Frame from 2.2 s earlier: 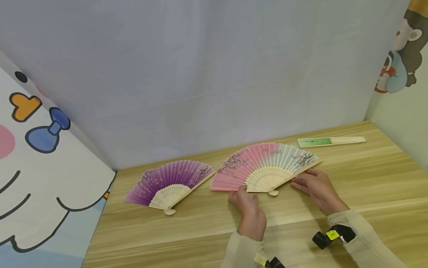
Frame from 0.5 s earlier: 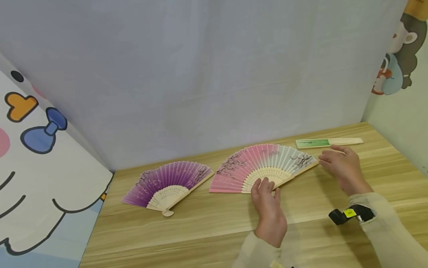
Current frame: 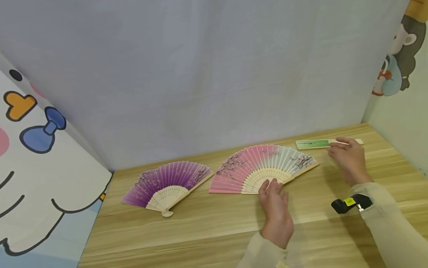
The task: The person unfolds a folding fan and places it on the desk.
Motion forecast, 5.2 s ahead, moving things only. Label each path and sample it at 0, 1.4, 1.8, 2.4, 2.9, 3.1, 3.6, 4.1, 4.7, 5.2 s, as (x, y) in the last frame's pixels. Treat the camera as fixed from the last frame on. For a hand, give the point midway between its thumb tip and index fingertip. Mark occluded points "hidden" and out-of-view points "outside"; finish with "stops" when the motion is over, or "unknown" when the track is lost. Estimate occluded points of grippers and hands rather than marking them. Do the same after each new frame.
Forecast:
green folding fan: (329, 143) (329, 143) (329, 143) (331, 147) (332, 150) (331, 149) (318, 159) (312, 170) stops
left hand: (266, 178) (279, 177) (284, 176) (295, 178) (300, 176) (302, 174) (299, 171) (301, 171) (304, 174) (301, 175)
right hand: (321, 143) (323, 137) (321, 141) (322, 145) (323, 147) (323, 147) (309, 154) (305, 163) (308, 165) (308, 167)

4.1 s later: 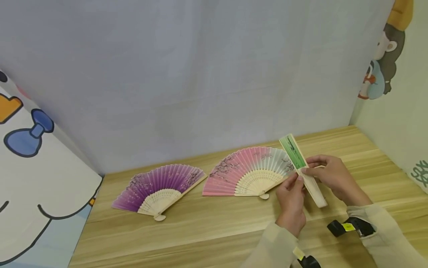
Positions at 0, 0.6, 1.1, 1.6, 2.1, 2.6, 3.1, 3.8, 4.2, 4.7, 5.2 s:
green folding fan: (303, 170) (304, 173) (302, 172) (302, 167) (300, 165) (299, 162) (301, 160) (303, 157) (304, 155) stops
left hand: (293, 172) (295, 175) (292, 176) (289, 176) (285, 176) (283, 177) (280, 177) (277, 178) stops
right hand: (296, 164) (299, 166) (299, 168) (303, 166) (307, 164) (310, 163) (315, 161) (320, 163) (323, 164) stops

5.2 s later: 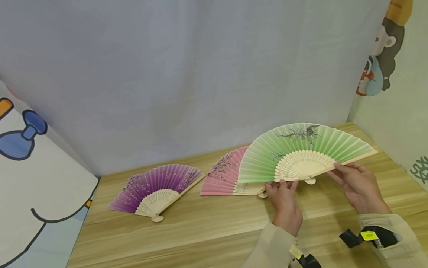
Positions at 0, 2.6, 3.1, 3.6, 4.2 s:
green folding fan: (304, 151) hidden (336, 157) stops
left hand: (274, 173) (303, 177) (301, 179) (289, 175) unknown

